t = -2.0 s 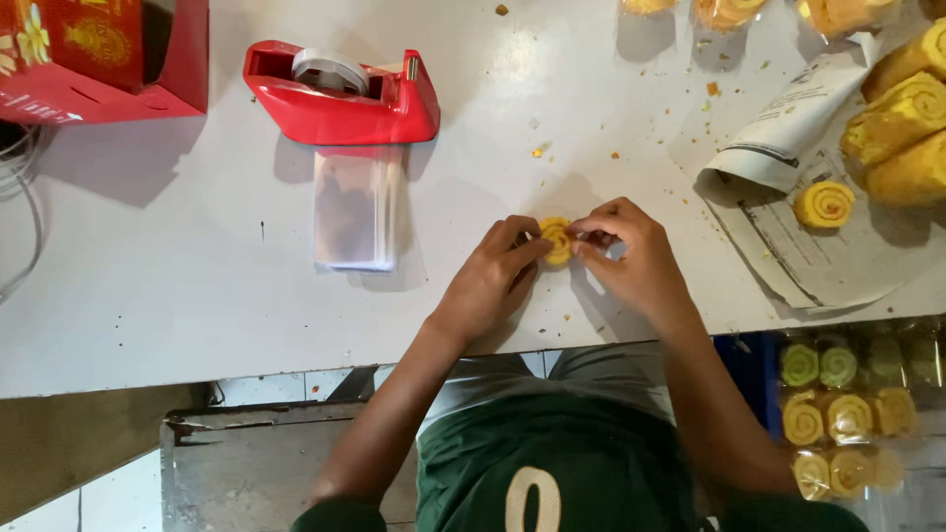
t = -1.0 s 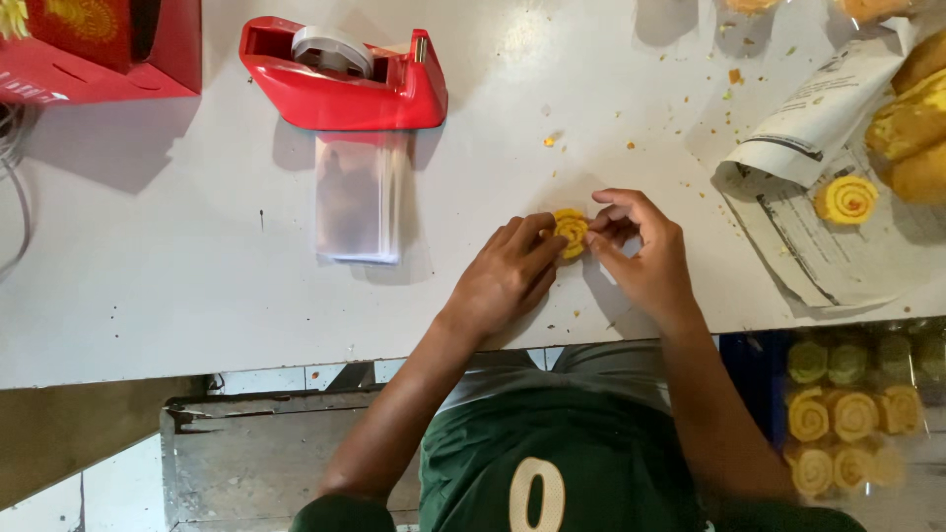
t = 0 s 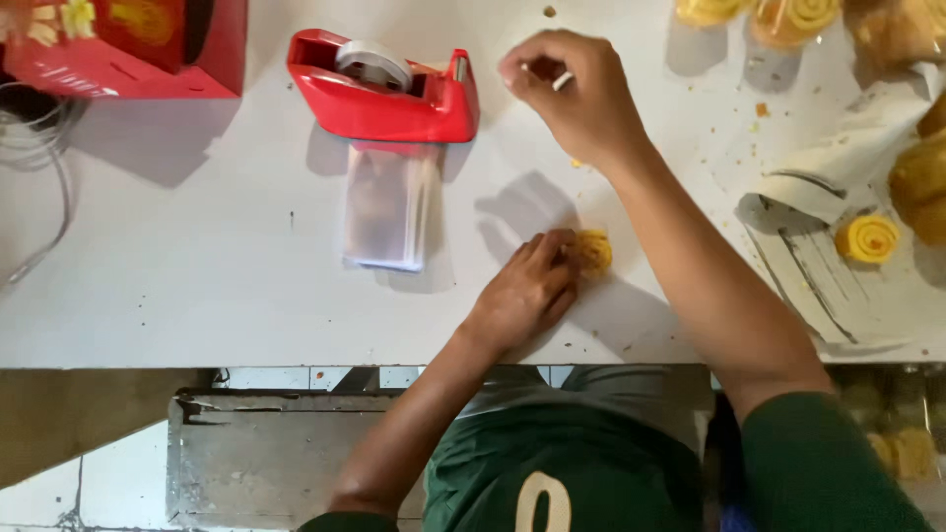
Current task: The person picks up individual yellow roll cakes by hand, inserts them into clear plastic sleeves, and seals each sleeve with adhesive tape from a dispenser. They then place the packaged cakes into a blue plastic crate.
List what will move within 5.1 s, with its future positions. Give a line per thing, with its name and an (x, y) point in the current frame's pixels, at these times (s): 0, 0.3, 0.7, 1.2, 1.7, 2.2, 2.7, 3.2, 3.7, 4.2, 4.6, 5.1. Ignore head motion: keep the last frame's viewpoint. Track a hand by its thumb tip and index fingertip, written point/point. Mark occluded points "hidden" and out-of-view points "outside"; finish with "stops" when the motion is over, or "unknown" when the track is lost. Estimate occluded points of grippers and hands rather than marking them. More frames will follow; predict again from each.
yellow roll cake slice: (593, 251) (584, 251) (582, 251) (584, 253) (589, 251) (589, 253) (590, 252) (593, 254) (624, 281) outside (914, 515) (914, 512)
left hand: (572, 279)/(567, 281) (576, 274)/(576, 269) (570, 275)/(578, 261) (568, 273)/(575, 264) (574, 276)/(585, 263) (574, 275)/(585, 265) (580, 276)/(588, 263) (576, 282)/(588, 268) (600, 284)/(593, 237) (743, 358)/(751, 338) (734, 347)/(734, 327) (733, 345)/(743, 328)
right hand: (507, 72)/(502, 77) (447, 69)/(446, 82) (471, 60)/(474, 73) (483, 93)/(487, 94) (625, 248)/(604, 236) (621, 261)/(605, 245) (600, 258)/(602, 242) (618, 223)/(637, 198) (633, 300)/(656, 258) (938, 473)/outside (915, 514)/(929, 509) (842, 396)/(864, 376)

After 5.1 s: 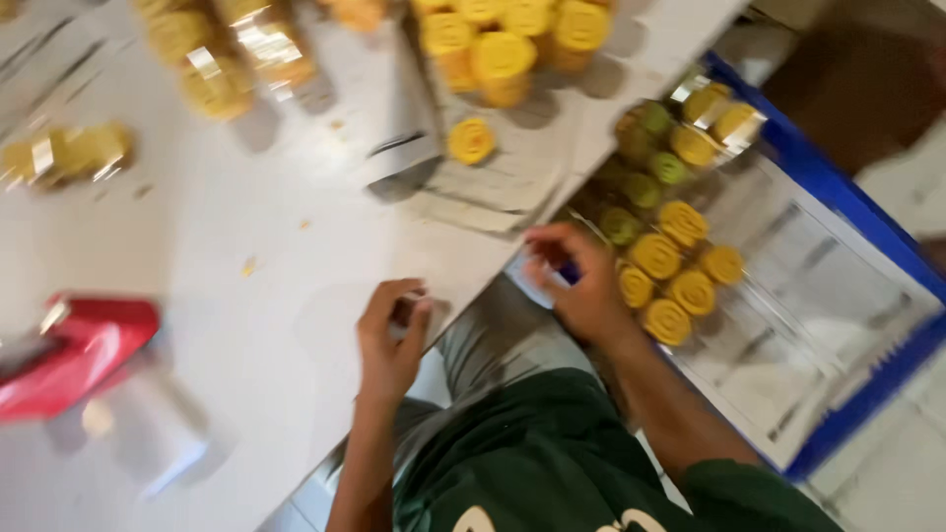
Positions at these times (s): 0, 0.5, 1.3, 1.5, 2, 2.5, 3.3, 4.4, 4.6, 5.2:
yellow roll cake slice with red filling: (471, 140) (471, 140) (471, 140) (471, 140) (471, 140) (471, 140) (444, 175) (309, 334) (309, 334) (294, 341)
clear plastic sleeve: hidden hidden (137, 443) (115, 464) (306, 341) (334, 324) (307, 340) (302, 341) (309, 338) (293, 345)
left hand: (425, 303)/(421, 285) (144, 431)/(130, 415) (118, 454)/(124, 460) (147, 463)/(154, 456) (295, 375)/(299, 362) (291, 379)/(300, 373) (266, 375)/(259, 364) (276, 369)/(255, 360) (279, 368)/(266, 354) (281, 367)/(262, 346)
right hand: (523, 268)/(525, 239) (307, 360)/(291, 332) (302, 363)/(286, 337) (298, 341)/(294, 315) (333, 318)/(310, 273) (376, 296)/(373, 246) (432, 194)/(432, 146) (339, 324)/(327, 280) (342, 324)/(334, 314) (316, 339)/(285, 314)

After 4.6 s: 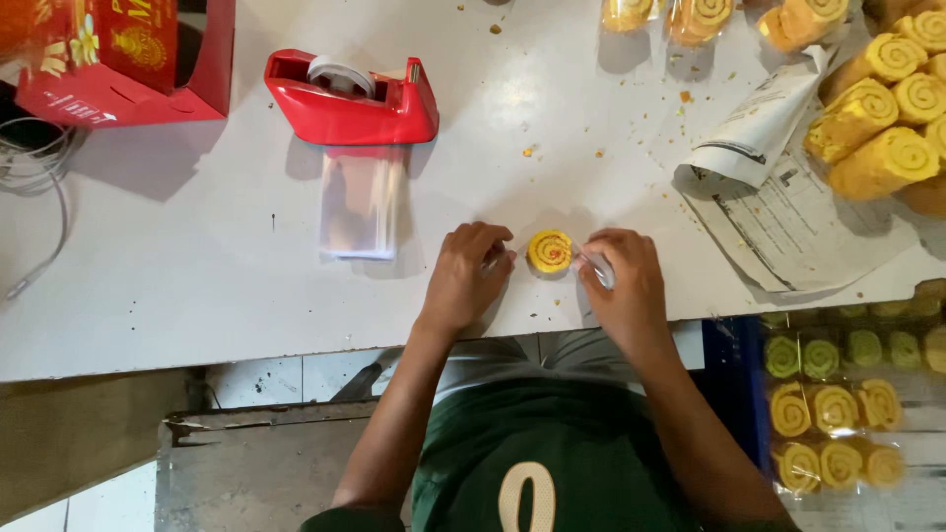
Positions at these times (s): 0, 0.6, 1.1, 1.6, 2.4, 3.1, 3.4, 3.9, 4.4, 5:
yellow roll cake slice with red filling: (550, 251) (545, 248) (547, 247) (544, 245) (533, 249) (524, 245) (526, 246) (531, 249) (539, 246) (540, 247)
clear plastic sleeve: (551, 254) (543, 246) (544, 242) (540, 240) (517, 248) (507, 243) (510, 244) (522, 247) (536, 243) (538, 244)
left hand: (510, 258)/(512, 239) (522, 259)/(526, 233) (537, 255)/(540, 249) (534, 264)/(542, 251) (527, 266)/(538, 257) (531, 260)/(539, 247) (528, 261)/(539, 247) (529, 268)/(539, 251) (531, 260)/(541, 248) (532, 260)/(542, 247)
right hand: (581, 265)/(584, 253) (561, 260)/(563, 225) (568, 254)/(562, 247) (564, 249)/(565, 237) (430, 92)/(416, 83) (421, 57)/(427, 66) (425, 71)/(430, 81) (492, 120)/(486, 126) (572, 261)/(561, 246) (568, 256)/(562, 245)

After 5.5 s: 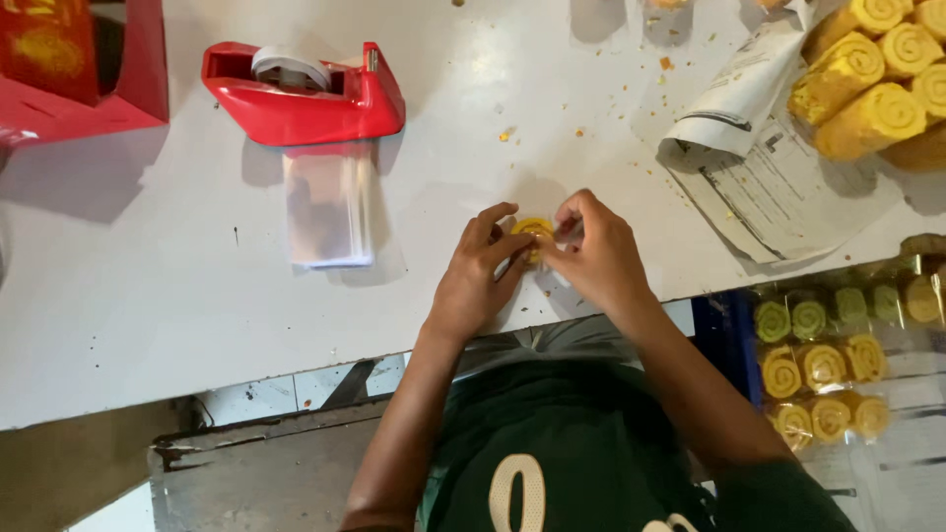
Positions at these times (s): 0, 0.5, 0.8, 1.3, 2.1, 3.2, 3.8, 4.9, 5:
yellow roll cake slice with red filling: (532, 239) (546, 235) (555, 243) (806, 349) (899, 412) (886, 416) stops
yellow roll cake slice: (894, 112) (894, 112) (894, 112) (894, 112) (894, 112) (891, 113) (919, 121) (540, 207) (540, 208)
clear plastic sleeve: (532, 239) (546, 235) (555, 243) (805, 345) (899, 412) (886, 416) stops
left hand: (525, 255)/(531, 241) (534, 254)/(538, 235) (542, 240)/(531, 199) (797, 340)/(801, 318) (887, 419)/(917, 388) (738, 228)/(738, 216) (727, 203)/(723, 201) (342, 223)/(324, 209) (324, 215)/(320, 215)
right hand: (539, 242)/(561, 222) (562, 279)/(577, 240) (555, 267)/(571, 240) (772, 344)/(787, 312) (886, 414)/(899, 409) (835, 129)/outside (871, 139)/outside (529, 237)/(554, 174) (531, 232)/(560, 173)

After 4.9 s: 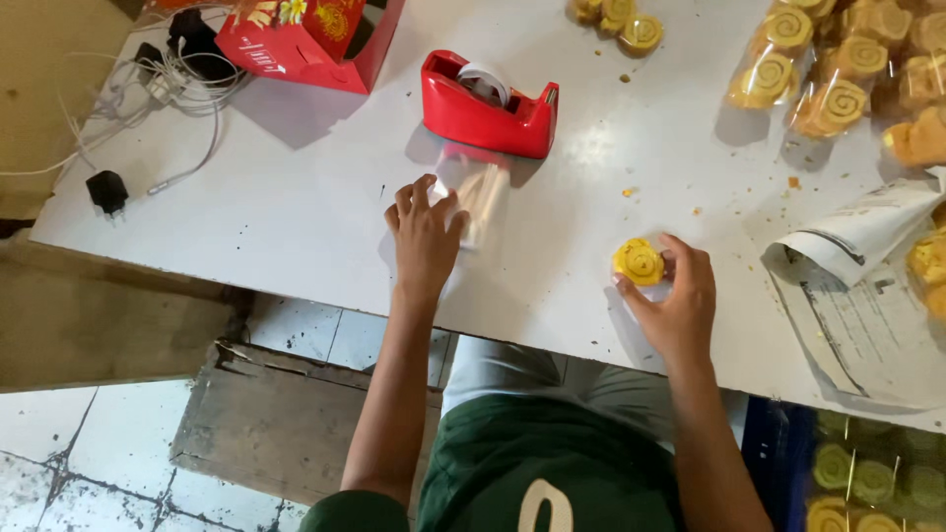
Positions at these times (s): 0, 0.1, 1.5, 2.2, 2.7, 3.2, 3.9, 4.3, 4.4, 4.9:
yellow roll cake slice: (639, 262) (638, 262) (633, 267) (623, 260) (619, 259) stops
clear plastic sleeve: hidden (464, 204) (605, 271) (623, 264) (619, 261) (620, 261) (619, 256) stops
left hand: (465, 216)/(455, 201) (454, 205)/(450, 204) (581, 269)/(571, 238) (596, 254)/(590, 225) (599, 268)/(609, 255) (609, 269)/(612, 262) (609, 269)/(613, 258) stops
right hand: (619, 283)/(661, 238) (623, 280)/(666, 239) (610, 283)/(644, 232) (650, 283)/(669, 242) (633, 272)/(629, 259) (638, 275)/(635, 259) (634, 235)/(640, 217) (563, 76)/(587, 86) (557, 84)/(560, 96) (564, 78)/(581, 78)

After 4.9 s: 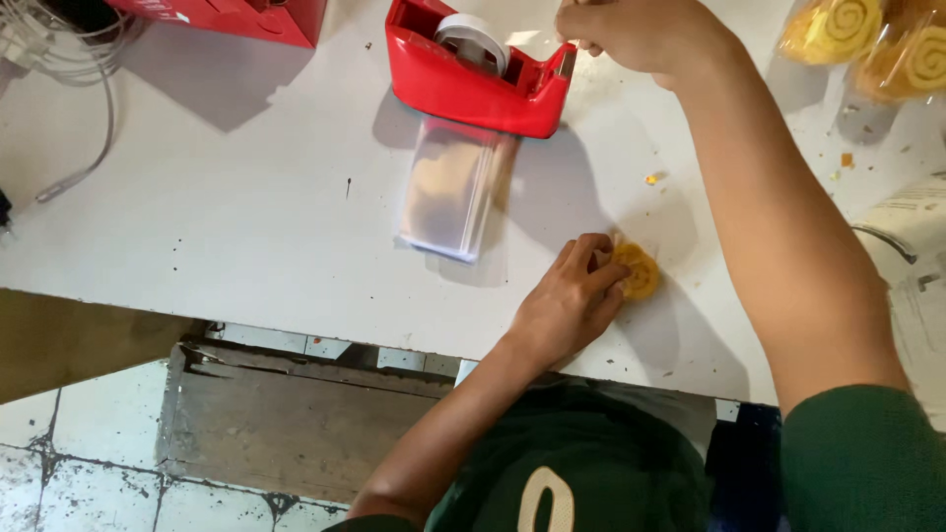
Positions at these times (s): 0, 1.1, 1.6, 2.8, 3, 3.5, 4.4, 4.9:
yellow roll cake slice: (634, 270) (634, 270) (634, 272) (639, 271) (661, 299) (836, 531) outside outside
clear plastic sleeve: (634, 270) (633, 268) (633, 270) (639, 271) (662, 294) (834, 530) outside outside
left hand: (617, 284)/(627, 275) (622, 282)/(628, 273) (624, 282)/(630, 272) (615, 286)/(621, 245) (643, 308)/(631, 251) outside/(876, 500) (901, 277)/outside outside
right hand: (574, 38)/(600, 41) (667, 274)/(649, 263) (655, 282)/(646, 269) (639, 295)/(662, 254) (650, 320)/(690, 285) outside/(879, 528) outside outside

